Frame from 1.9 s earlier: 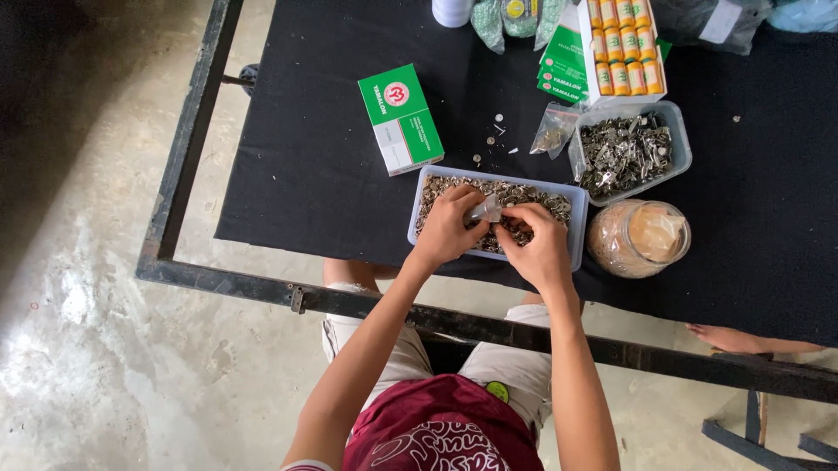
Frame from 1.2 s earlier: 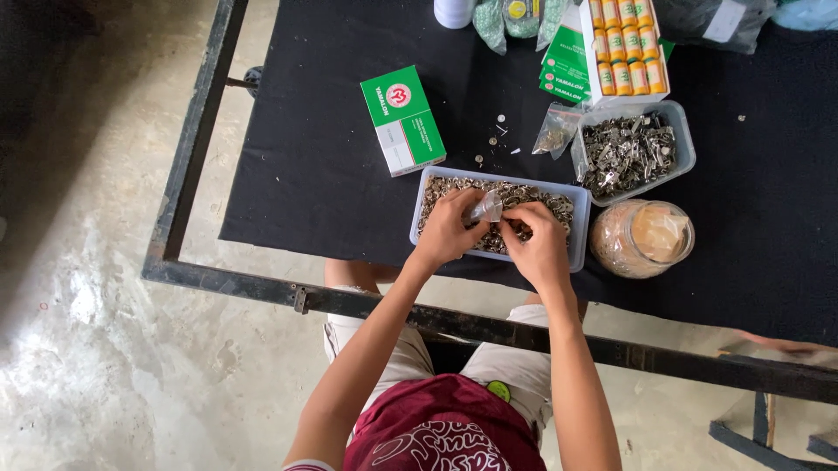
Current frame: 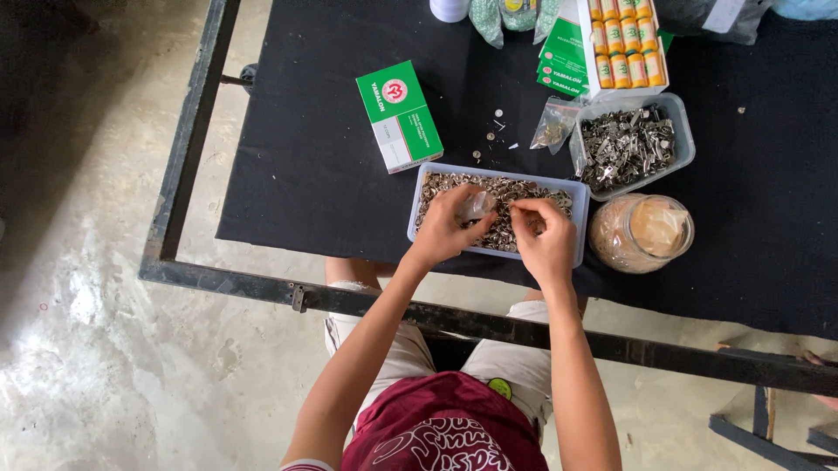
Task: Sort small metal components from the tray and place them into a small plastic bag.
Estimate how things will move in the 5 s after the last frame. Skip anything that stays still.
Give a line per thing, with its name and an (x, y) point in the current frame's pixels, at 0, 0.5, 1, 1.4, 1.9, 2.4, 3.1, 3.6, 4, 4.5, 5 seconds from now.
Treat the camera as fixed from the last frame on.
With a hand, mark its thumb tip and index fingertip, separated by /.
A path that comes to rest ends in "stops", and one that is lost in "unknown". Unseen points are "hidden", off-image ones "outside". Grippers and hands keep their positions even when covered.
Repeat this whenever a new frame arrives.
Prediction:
small clear plastic zip bag: (477, 205) (482, 205) (482, 204) (479, 196) (481, 198) (482, 201) (489, 213) (489, 215) (488, 214) (470, 189) (464, 190)
left hand: (495, 217)/(491, 197) (504, 221)/(495, 180) (501, 221)/(492, 178) (496, 203)/(486, 170) (498, 206)/(490, 174) (501, 210)/(490, 175) (503, 231)/(501, 194) (505, 233)/(505, 193) (505, 233)/(504, 192) (477, 192)/(486, 182) (470, 184)/(467, 171)

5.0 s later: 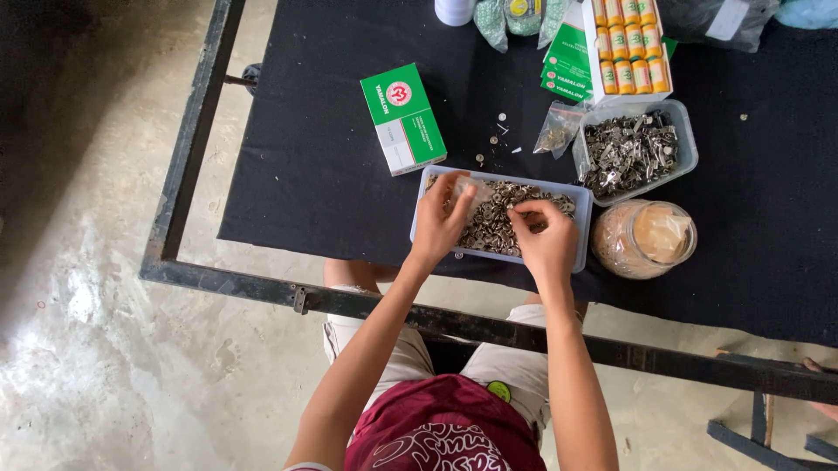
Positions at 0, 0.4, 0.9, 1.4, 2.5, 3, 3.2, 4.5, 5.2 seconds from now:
small clear plastic zip bag: (467, 194) (463, 199) (461, 187) (470, 192) (487, 206) (485, 213) (483, 209) (478, 205) (482, 219)
left hand: (473, 188)/(470, 175) (468, 185)/(461, 207) (476, 199)/(464, 177) (477, 214)/(478, 182) (490, 221)/(486, 196) (496, 223)/(497, 201) (492, 218)/(493, 200) (494, 208)/(484, 211) (505, 240)/(497, 223)
right hand: (514, 214)/(517, 210) (517, 220)/(516, 206) (519, 219)/(516, 209) (532, 212)/(540, 202) (518, 216)/(510, 203) (516, 218)/(509, 202) (518, 218)/(511, 202) (520, 257)/(526, 272) (517, 228)/(510, 228)

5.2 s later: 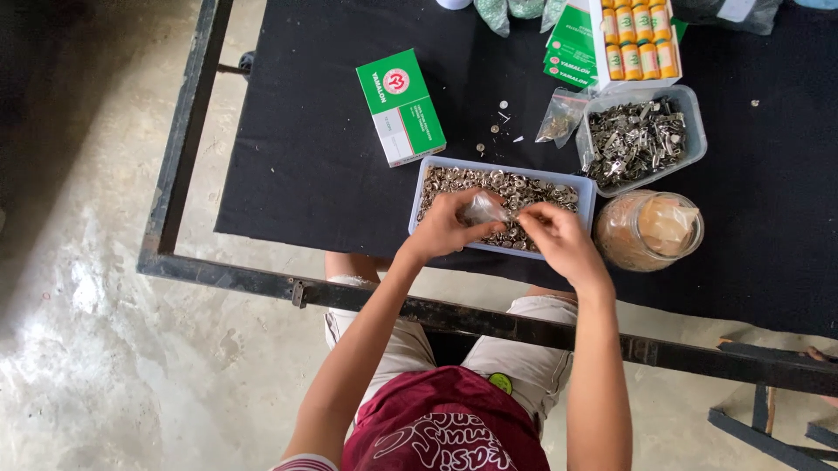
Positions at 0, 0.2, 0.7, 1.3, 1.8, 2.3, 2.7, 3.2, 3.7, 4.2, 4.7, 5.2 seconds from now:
left hand: (506, 231)/(497, 214) (500, 224)/(499, 209) (493, 217)/(496, 206) (493, 210)/(497, 198) (499, 218)/(499, 204) (496, 207)/(497, 196) (495, 210)/(497, 198) (497, 213)/(505, 205) (495, 214)/(504, 205) (494, 213)/(501, 202) (499, 219)/(500, 196) (505, 221)/(506, 207)
right hand: (519, 218)/(511, 218) (506, 218)/(497, 217) (514, 217)/(505, 215) (514, 216)/(504, 216) (514, 216)/(503, 216) (516, 213)/(507, 213) (511, 217)/(503, 217) (499, 216)/(498, 220) (514, 208)/(501, 215) (504, 217)/(499, 215) (511, 215)/(504, 215) (519, 216)/(515, 208)

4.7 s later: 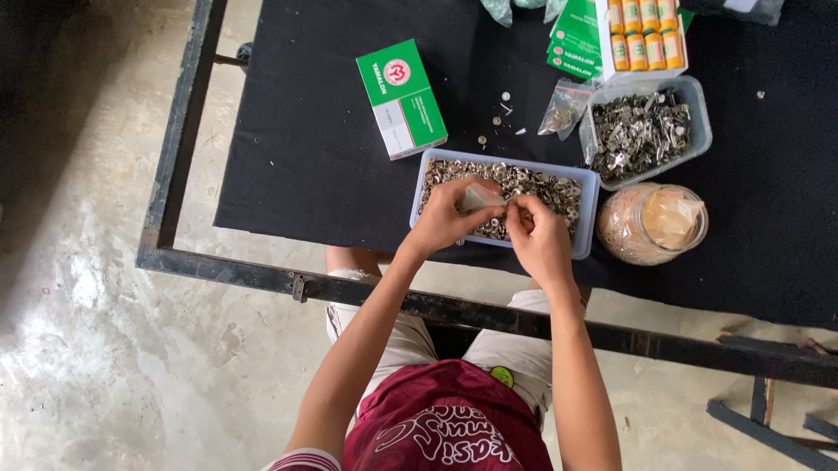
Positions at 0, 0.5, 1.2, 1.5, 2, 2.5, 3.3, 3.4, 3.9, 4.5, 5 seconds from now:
small clear plastic zip bag: (479, 198) (492, 209) (492, 208) (490, 208) (470, 186) (479, 192) (485, 211) (487, 214) (485, 208) (484, 205) (482, 200)
left hand: (500, 213)/(500, 189) (506, 214)/(506, 200) (507, 220)/(499, 193) (503, 224)/(498, 203) (486, 197)/(475, 172) (493, 206)/(480, 183) (491, 232)/(500, 193) (493, 235)/(500, 198) (493, 226)/(498, 196) (495, 218)/(499, 193) (492, 213)/(495, 188)
right hand: (511, 208)/(504, 208) (520, 210)/(516, 202) (531, 210)/(545, 183) (506, 210)/(506, 206) (529, 220)/(528, 215) (490, 245)/(519, 261) (516, 214)/(521, 204) (515, 215)/(518, 204) (512, 223)/(510, 200) (506, 223)/(506, 199) (516, 213)/(515, 202)

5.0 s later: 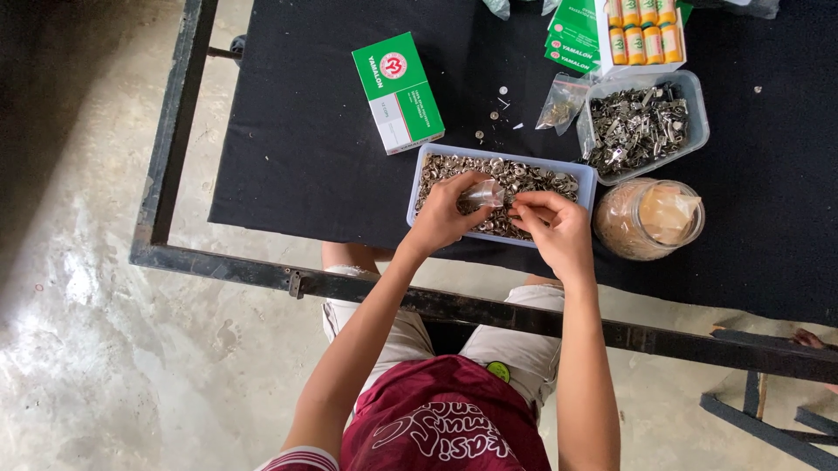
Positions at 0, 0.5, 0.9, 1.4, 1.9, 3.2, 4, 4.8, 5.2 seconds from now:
left hand: (491, 208)/(495, 184) (489, 209)/(494, 183) (486, 210)/(493, 185) (487, 209)/(493, 184) (491, 211)/(496, 187) (496, 214)/(495, 186) (496, 193)/(490, 164) (486, 187)/(495, 162) (503, 205)/(507, 172)
right hand: (516, 209)/(514, 197) (521, 202)/(520, 197) (502, 223)/(501, 219) (502, 216)/(503, 213) (511, 210)/(513, 199) (519, 206)/(521, 195) (521, 202)/(517, 196) (510, 212)/(512, 197) (520, 208)/(525, 189)

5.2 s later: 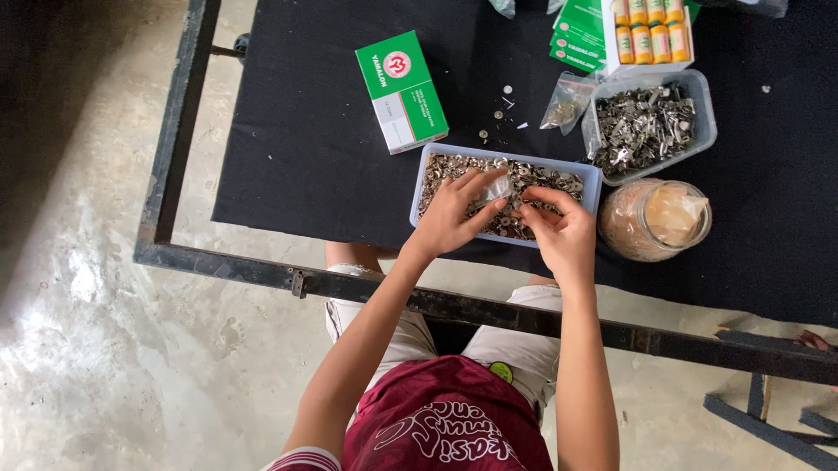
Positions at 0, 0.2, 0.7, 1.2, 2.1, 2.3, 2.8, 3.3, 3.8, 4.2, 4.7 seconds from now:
small clear plastic zip bag: (492, 191) (492, 197) (495, 206) (473, 173) (486, 180) (482, 184) (486, 194) (485, 196) (492, 203) (476, 182) (473, 176)
left hand: (505, 205)/(509, 172) (509, 215)/(510, 176) (516, 228)/(515, 182) (471, 169)/(482, 159) (474, 178)/(494, 169) (501, 197)/(496, 168) (490, 194)/(499, 184) (491, 198)/(497, 189) (504, 214)/(505, 196) (491, 186)/(491, 171) (482, 174)/(483, 163)
right hand: (523, 208)/(527, 189) (526, 208)/(531, 193) (517, 207)/(526, 200) (512, 210)/(518, 195) (510, 210)/(512, 194) (511, 210)/(511, 195) (516, 207)/(516, 198) (513, 208)/(512, 203) (519, 203)/(524, 200) (534, 197)/(531, 189) (549, 188)/(553, 174)

